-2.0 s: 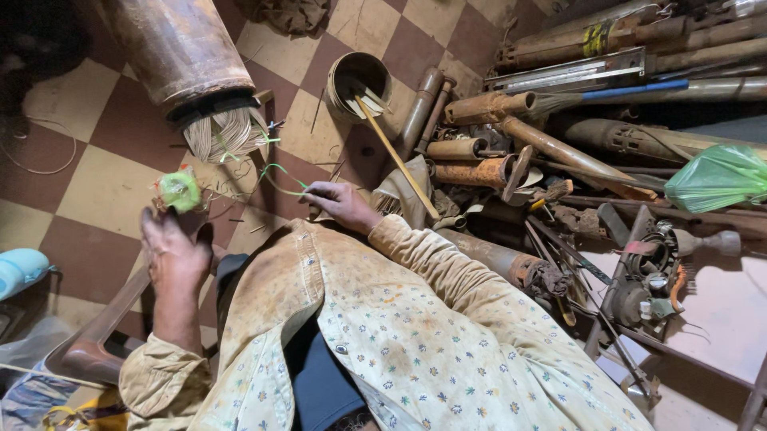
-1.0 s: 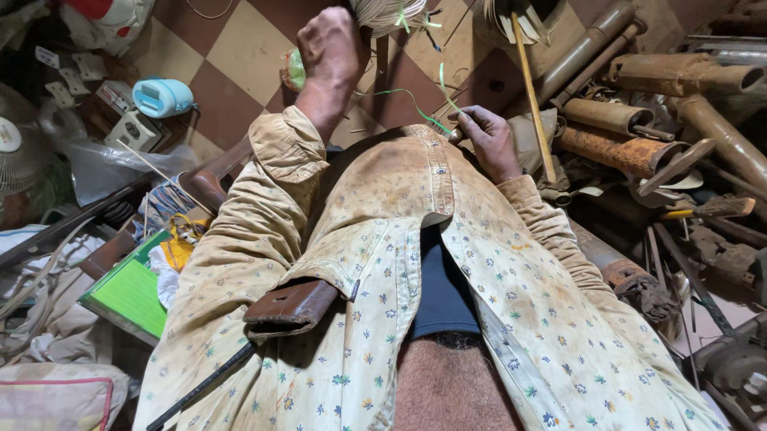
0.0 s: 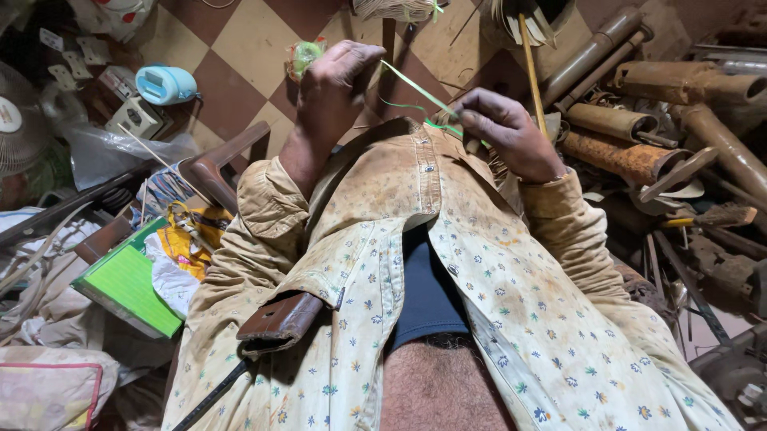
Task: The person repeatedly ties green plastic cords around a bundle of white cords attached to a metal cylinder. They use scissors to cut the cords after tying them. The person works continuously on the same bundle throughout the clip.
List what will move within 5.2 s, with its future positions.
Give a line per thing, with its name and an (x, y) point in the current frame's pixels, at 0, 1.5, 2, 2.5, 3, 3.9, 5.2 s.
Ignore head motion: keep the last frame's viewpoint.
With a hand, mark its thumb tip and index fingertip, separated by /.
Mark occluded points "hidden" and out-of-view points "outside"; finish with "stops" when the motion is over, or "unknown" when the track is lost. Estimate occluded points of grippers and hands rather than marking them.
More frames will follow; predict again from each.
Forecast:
green plastic cord: (429, 98) (430, 89) (428, 49) (406, 27) (415, 11) outside (399, 18)
left hand: (371, 66)/(379, 51) (403, 79)/(405, 61) (381, 30)/(393, 18) (383, 3)/(389, 7) (386, 17)/(390, 8) (379, 46)/(375, 39) (386, 51)/(383, 44)
right hand: (466, 115)/(455, 117) (431, 96)/(429, 69) outside outside outside outside/(421, 6) (413, 20)/(413, 22)

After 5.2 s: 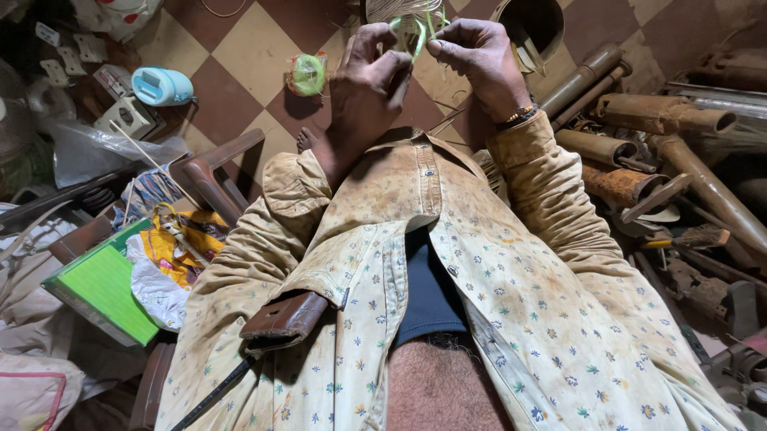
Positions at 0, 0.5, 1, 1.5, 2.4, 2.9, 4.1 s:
green plastic cord: (421, 41) (408, 49) (401, 49) (389, 46) (407, 77) (437, 37) (455, 35)
left hand: (408, 70)/(405, 63) (399, 61)/(412, 53) (406, 55)/(409, 53) (388, 45)/(389, 40) (411, 56)/(408, 59) (417, 39)/(406, 44) (435, 66)/(428, 72)
right hand: (433, 44)/(432, 45) (442, 27)/(443, 24) (437, 33)/(435, 30) (404, 41)/(399, 37) (430, 89)/(438, 53) (459, 63)/(453, 56) outside

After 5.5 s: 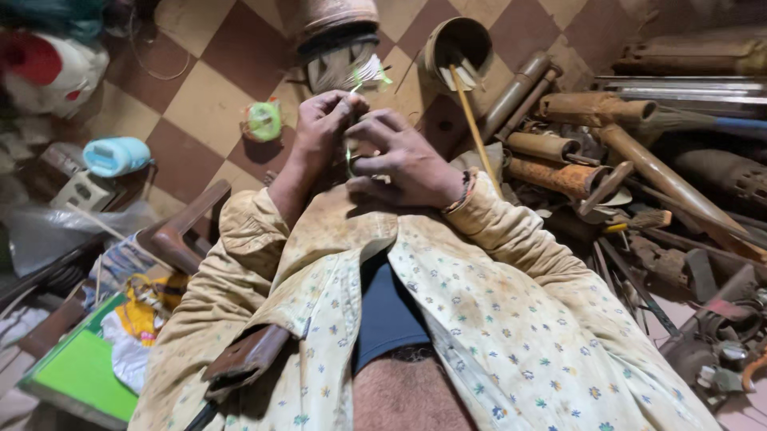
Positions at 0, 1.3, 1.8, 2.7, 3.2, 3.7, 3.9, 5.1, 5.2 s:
green plastic cord: (357, 90) (369, 78) (375, 70) (366, 82) (358, 82) (369, 80) (369, 73) (407, 66) (406, 62)
left hand: (353, 98)/(362, 104) (373, 95)/(367, 87) (365, 99)/(366, 83) (332, 88)/(329, 87) (335, 50)/(333, 71) (322, 67)/(329, 76) (349, 73)/(354, 90) (404, 80)/(403, 87) (402, 78)/(401, 88)
right hand: (363, 191)/(362, 175) (379, 93)/(375, 82) (381, 64)/(384, 47) (397, 83)/(403, 91) (377, 88)/(377, 99) (386, 117)/(385, 116) (384, 116)/(389, 115) (426, 28)/(421, 33) (436, 27)/(432, 31)

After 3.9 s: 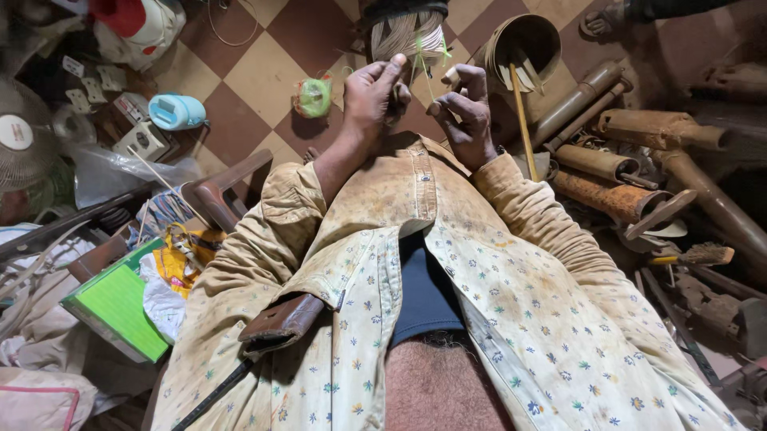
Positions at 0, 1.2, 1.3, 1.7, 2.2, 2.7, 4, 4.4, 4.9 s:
green plastic cord: (421, 62) (460, 59) (459, 55) (446, 53) (435, 55) (455, 45) (405, 43) (379, 41) (379, 61)
metal scissors: hidden (494, 36) (504, 35) (545, 33) (625, 61) (503, 73) (480, 106) (459, 98) (439, 68)
left hand: (401, 60)/(402, 79) (455, 74)/(452, 81) (453, 72)/(450, 81) (446, 67)/(446, 73) (439, 72)/(440, 75) (522, 69)/(522, 51) (410, 60)/(394, 48) (378, 52)/(377, 55) (380, 58)/(382, 61)
right hand: (429, 108)/(434, 108) (483, 23)/(477, 27) (493, 23)/(489, 26) (535, 45)/(529, 43) (624, 87)/(624, 68) (514, 107)/(504, 95) (481, 148)/(472, 120) (494, 130)/(471, 112) (478, 80)/(450, 70)

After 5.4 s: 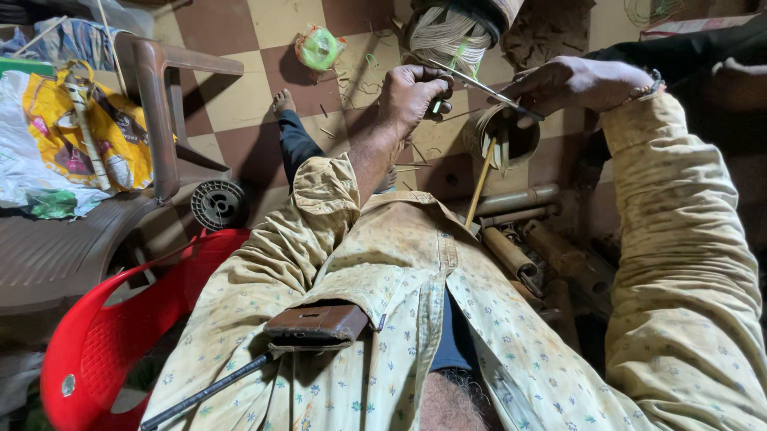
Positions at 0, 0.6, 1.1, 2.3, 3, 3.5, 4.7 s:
green plastic cord: (446, 81) (450, 79) (451, 87) (533, 94) (408, 29) (428, 89) (460, 173)
metal scissors: (489, 91) (484, 82) (483, 95) (456, 123) (496, 150) (501, 156) hidden
left hand: (445, 83)/(447, 83) (448, 81)/(448, 81) (444, 94)/(449, 84) (504, 95)/(505, 91) (411, 42)/(414, 40) (431, 81)/(430, 83) (466, 121)/(448, 93)
right hand: (533, 114)/(498, 99) (568, 77)/(507, 87) (521, 124)/(499, 104) (457, 177)/(465, 120) (525, 142)/(511, 144) (506, 148)/(500, 150) (459, 174)/(449, 165)

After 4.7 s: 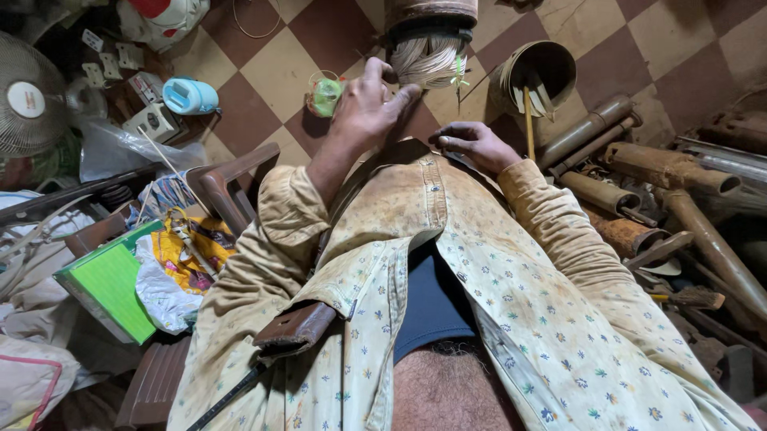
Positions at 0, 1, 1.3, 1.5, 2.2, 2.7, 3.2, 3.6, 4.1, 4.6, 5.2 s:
green plastic cord: (439, 139) (398, 127) (413, 142) (424, 163) (404, 133) (408, 87) outside outside (382, 92) (386, 92) (384, 63)
left hand: (413, 91)/(386, 74) (373, 102)/(367, 109) (402, 132)/(409, 101) (415, 141)/(424, 120) (402, 147)/(395, 142) (373, 95)/(376, 97) (372, 70)/(372, 55) (368, 56)/(362, 49) (357, 120)/(363, 107) (353, 111)/(358, 89) (368, 97)/(368, 85)
right hand: (438, 141)/(428, 136) (439, 108)/(429, 101) (426, 126)/(439, 104) (433, 130)/(439, 114) (419, 148)/(415, 134) (423, 44)/(421, 40) (369, 29)/(345, 14) (347, 26)/(327, 13) (391, 67)/(389, 58) (384, 94)/(381, 98) (387, 83)/(387, 89)

